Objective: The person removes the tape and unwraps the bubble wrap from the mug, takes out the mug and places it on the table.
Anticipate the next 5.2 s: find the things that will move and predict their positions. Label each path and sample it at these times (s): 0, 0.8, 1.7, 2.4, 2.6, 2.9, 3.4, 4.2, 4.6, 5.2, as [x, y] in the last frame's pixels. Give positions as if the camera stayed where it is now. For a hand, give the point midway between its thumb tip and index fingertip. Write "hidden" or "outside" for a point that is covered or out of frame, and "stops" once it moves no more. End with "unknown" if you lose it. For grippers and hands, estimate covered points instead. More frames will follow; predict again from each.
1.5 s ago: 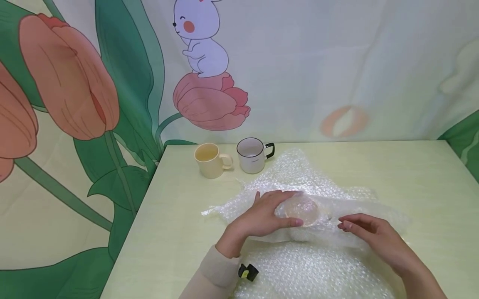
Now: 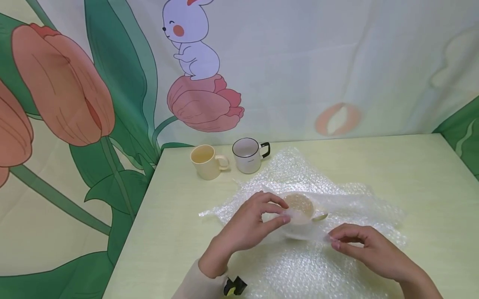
clear bubble wrap sheet: [307, 224] [306, 232] stops
left hand: [278, 212] [278, 232] [275, 237] [273, 246] unknown
right hand: [315, 232] [316, 241] [308, 232] [309, 241] [309, 242] [309, 242] [308, 239] [328, 212] [331, 196] [316, 197]

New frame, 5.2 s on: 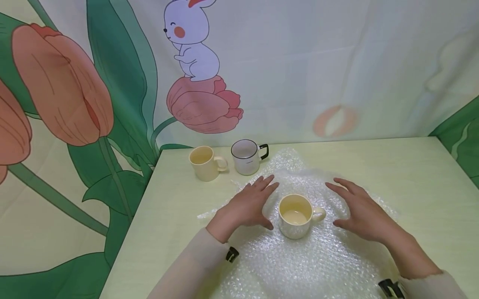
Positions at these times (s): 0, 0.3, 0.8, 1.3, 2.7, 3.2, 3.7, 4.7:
right hand: [314, 198] [313, 196] [308, 193] [306, 191] [304, 189] [302, 185] [296, 181] [287, 179]

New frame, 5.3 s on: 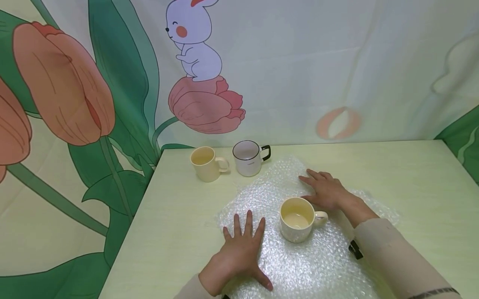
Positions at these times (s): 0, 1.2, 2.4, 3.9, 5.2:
cream ceramic mug: [297, 219] [297, 219] [297, 220] [296, 211] [317, 177]
right hand: [288, 183] [296, 186] [300, 206] [301, 197] [320, 169]

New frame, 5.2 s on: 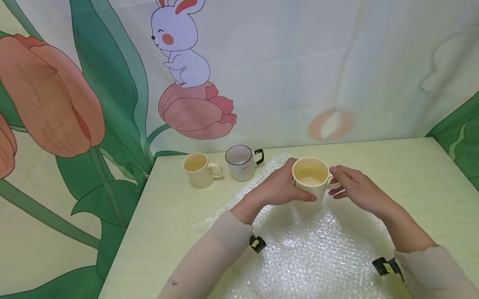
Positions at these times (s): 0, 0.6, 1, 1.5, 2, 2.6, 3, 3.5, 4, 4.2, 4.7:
cream ceramic mug: [311, 179] [320, 164] [323, 159] [325, 155] [326, 155] [331, 150] [331, 148] [331, 154] stops
left hand: [297, 178] [303, 164] [306, 160] [309, 156] [310, 154] [314, 149] [314, 150] [312, 154] unknown
right hand: [313, 171] [321, 158] [324, 154] [325, 150] [326, 148] [329, 145] [330, 145] stops

